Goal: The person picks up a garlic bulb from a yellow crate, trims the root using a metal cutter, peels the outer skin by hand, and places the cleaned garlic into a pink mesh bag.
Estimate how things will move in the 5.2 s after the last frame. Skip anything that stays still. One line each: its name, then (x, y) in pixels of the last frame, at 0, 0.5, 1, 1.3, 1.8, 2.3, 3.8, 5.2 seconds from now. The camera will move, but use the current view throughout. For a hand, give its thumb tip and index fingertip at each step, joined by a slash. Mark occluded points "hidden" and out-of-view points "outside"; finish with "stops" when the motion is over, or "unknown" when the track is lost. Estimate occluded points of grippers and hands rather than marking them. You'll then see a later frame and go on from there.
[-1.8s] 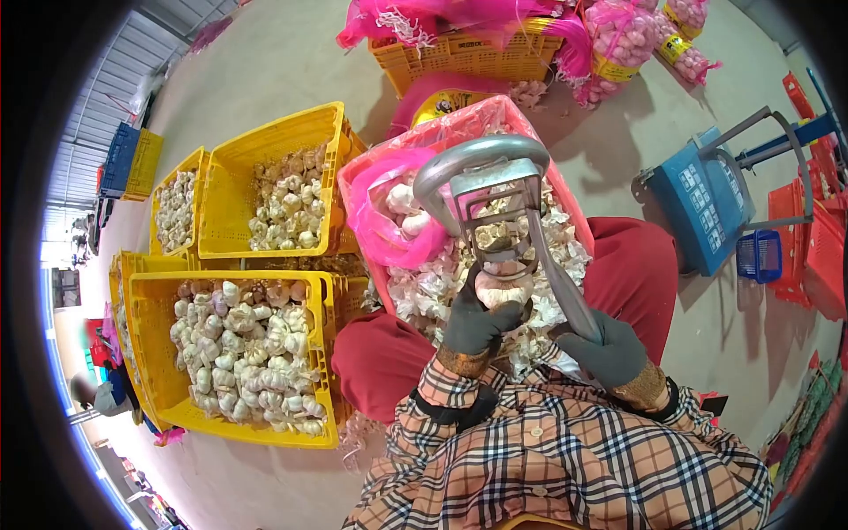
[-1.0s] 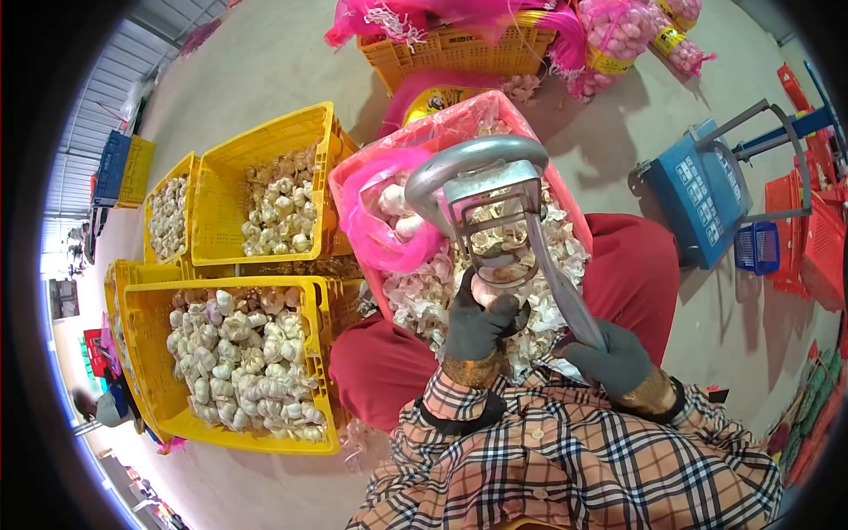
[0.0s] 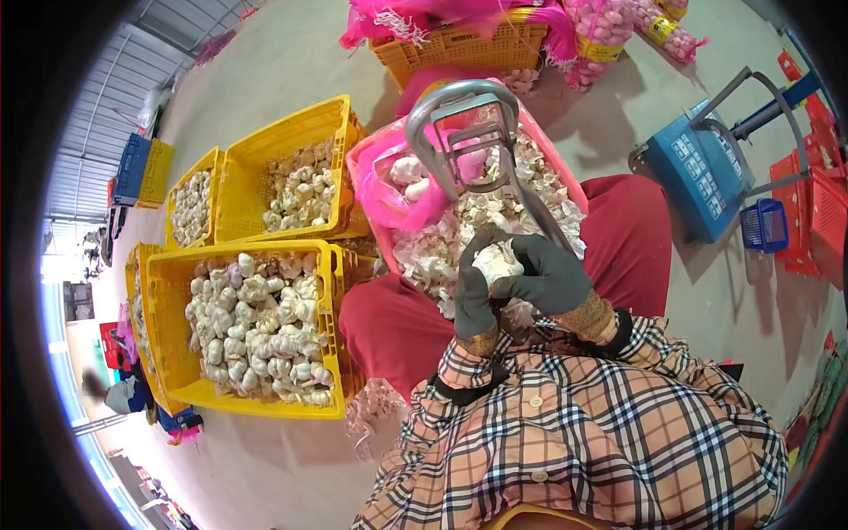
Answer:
white garlic bulb: (497, 264) (482, 275) (502, 290) (529, 276) (489, 276) (480, 295) hidden hidden
left hand: (463, 265)/(486, 232) (454, 245)/(480, 245) (484, 256)/(479, 234) (430, 224)/(425, 214) (466, 273)/(481, 260) (452, 284)/(472, 269) (398, 174)/(383, 169) (289, 315)/(278, 302)
right hand: (497, 284)/(500, 258) (508, 317)/(513, 302) (499, 286)/(493, 273) (508, 293)/(512, 256) (490, 289)/(482, 253) (512, 251)/(507, 245) (503, 261)/(506, 270) (481, 322)/(493, 315)

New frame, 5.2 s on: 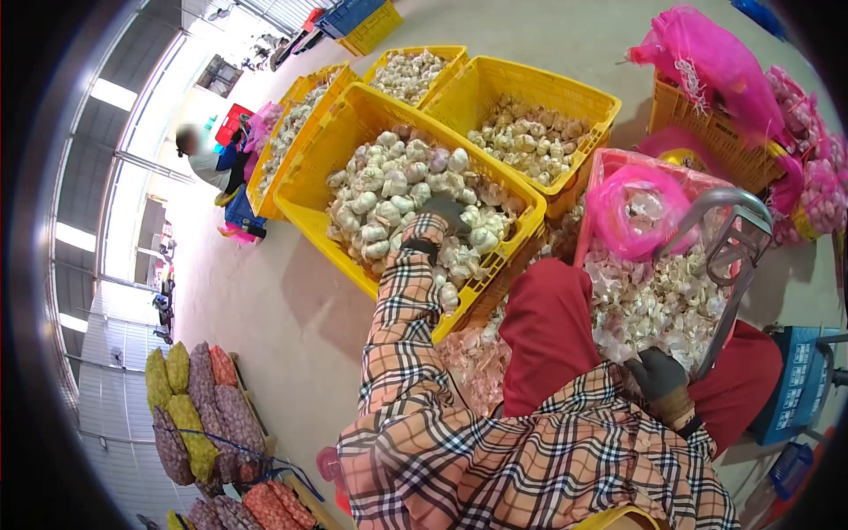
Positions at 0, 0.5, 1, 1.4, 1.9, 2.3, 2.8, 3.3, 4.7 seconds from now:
pair of small garlic bulbs: hidden (468, 211) (512, 92) hidden hidden hidden hidden hidden hidden
left hand: (470, 231)/(463, 212) (470, 223)/(472, 204) (463, 130)/(443, 102) (473, 199)/(463, 193) (479, 216)/(466, 209) (486, 219)/(475, 206) (462, 190)/(442, 162) (447, 195)/(428, 178) (455, 200)/(437, 179)

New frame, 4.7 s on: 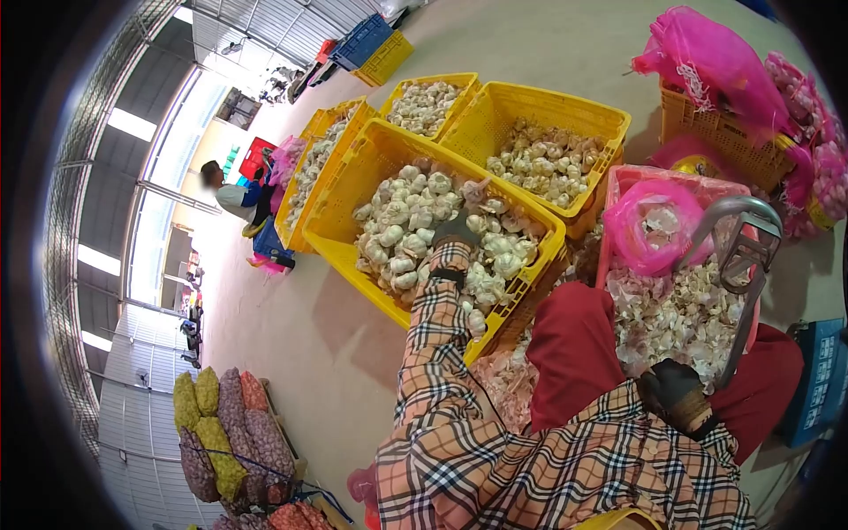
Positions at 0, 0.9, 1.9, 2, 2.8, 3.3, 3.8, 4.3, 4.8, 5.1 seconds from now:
purple-tinged garlic bulb: hidden hidden hidden hidden (684, 328) (716, 285) (699, 339) (696, 350) (700, 326) (706, 312)
left hand: (477, 230)/(459, 211) (406, 180)/(381, 167) (485, 192)/(471, 181) (491, 190)/(477, 177) (697, 312)/(695, 320) (723, 302)/(725, 293) (702, 326)/(705, 322) (687, 364)/(700, 332) (698, 345)/(705, 308) (701, 323)/(708, 301)
right hand: (651, 389)/(651, 379) (652, 386)/(655, 375) (649, 391)/(654, 377) (652, 386)/(657, 372) (744, 348)/(741, 336) (729, 341)/(736, 328) (695, 362)/(730, 329) (698, 365)/(706, 344) (742, 347)/(745, 331) (728, 352)/(727, 357)

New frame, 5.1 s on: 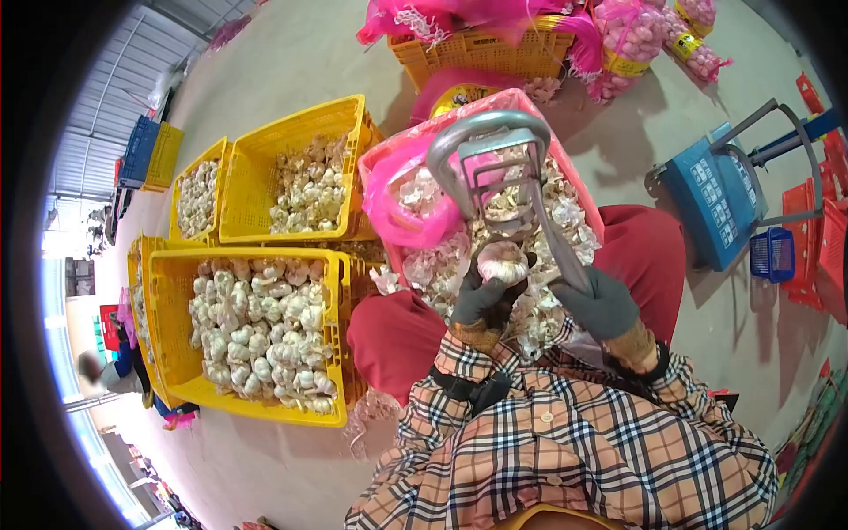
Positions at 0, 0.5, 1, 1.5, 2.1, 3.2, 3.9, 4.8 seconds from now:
purple-tinged garlic bulb: (502, 262) (510, 251) (510, 246) (503, 278) (510, 311) (504, 315) (518, 310) (484, 312)
left hand: (498, 282)/(503, 244) (497, 258)/(508, 234) (494, 254)/(511, 235) (492, 288)/(503, 255) (494, 290)/(515, 291) (489, 283)/(483, 269) (494, 298)/(519, 292) (450, 290)/(489, 295)
right hand: (558, 287)/(565, 284) (565, 302)/(573, 303) (557, 298)/(568, 289) (546, 289)/(573, 236) (505, 331)/(504, 284) (503, 353)/(494, 292) (531, 316)/(531, 296) (521, 301)/(526, 294)

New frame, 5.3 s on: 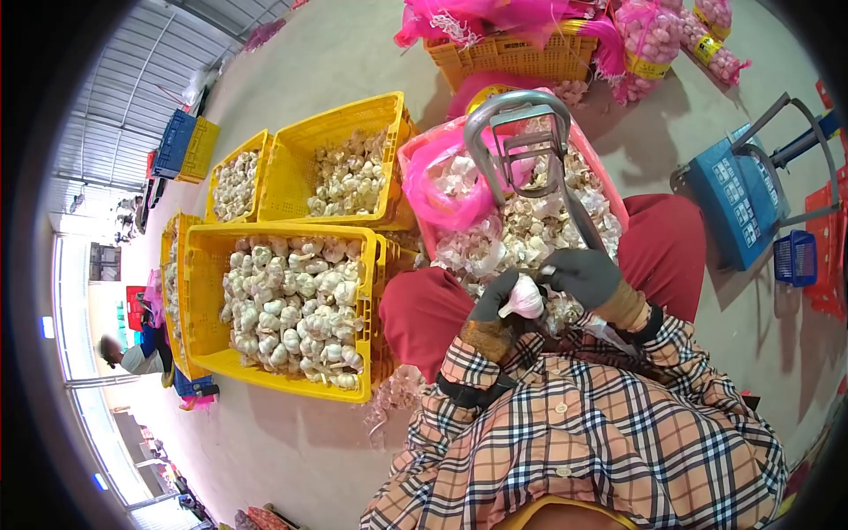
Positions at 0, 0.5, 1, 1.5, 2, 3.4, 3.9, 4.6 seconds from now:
purple-tinged garlic bulb: (525, 298) (443, 201) hidden hidden hidden hidden hidden hidden
white garlic bulb: hidden hidden hidden hidden hidden (298, 280) (508, 258) (520, 244)
left hand: (497, 269)/(524, 274) (450, 175)/(445, 163) (452, 183)/(444, 183) (449, 167)/(440, 160) (423, 130)/(424, 134) (332, 271)/(334, 265) (489, 266)/(495, 244) (523, 269)/(505, 209)
right hand: (551, 277)/(546, 270) (548, 290)/(548, 285) (547, 289)/(547, 284) (541, 291)/(542, 287) (537, 307)/(536, 300) (535, 311)/(527, 299) (517, 301)/(511, 273) (582, 247)/(588, 227)

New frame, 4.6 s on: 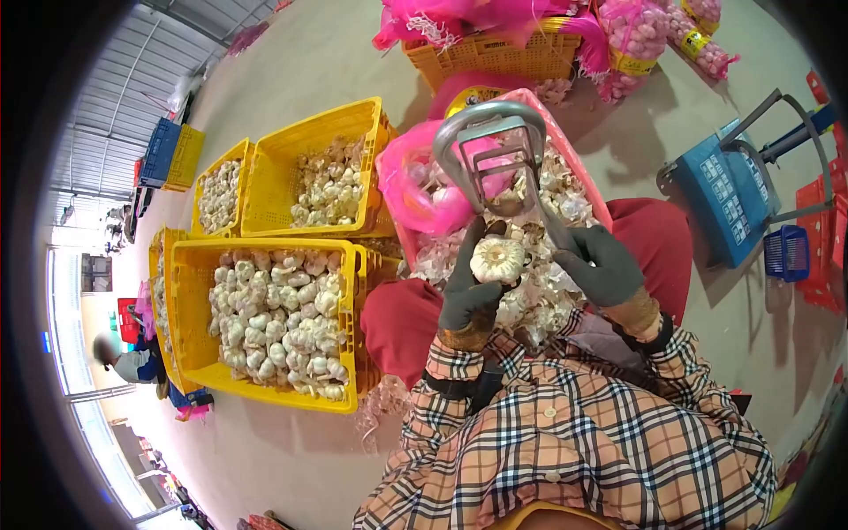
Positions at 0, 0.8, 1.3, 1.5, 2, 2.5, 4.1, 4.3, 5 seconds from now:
white garlic bulb: (497, 260) (517, 251) (516, 245) (518, 245) (523, 276) (514, 293) (524, 279) (523, 282) (519, 276)
left hand: (499, 286)/(481, 221) (500, 254)/(515, 242) (486, 249)/(519, 232) (484, 246)/(516, 230) (525, 296)/(510, 245) (484, 295)/(515, 271) (529, 286)/(499, 246) (542, 292)/(504, 240) (500, 270)/(510, 254)
right hand: (561, 259)/(568, 237) (572, 288)/(571, 293) (570, 293)/(570, 293) (561, 284)/(568, 279) (542, 292)/(549, 286) (502, 353)/(509, 340) (554, 256)/(556, 233) (535, 296)/(528, 276) (525, 298)/(528, 261)

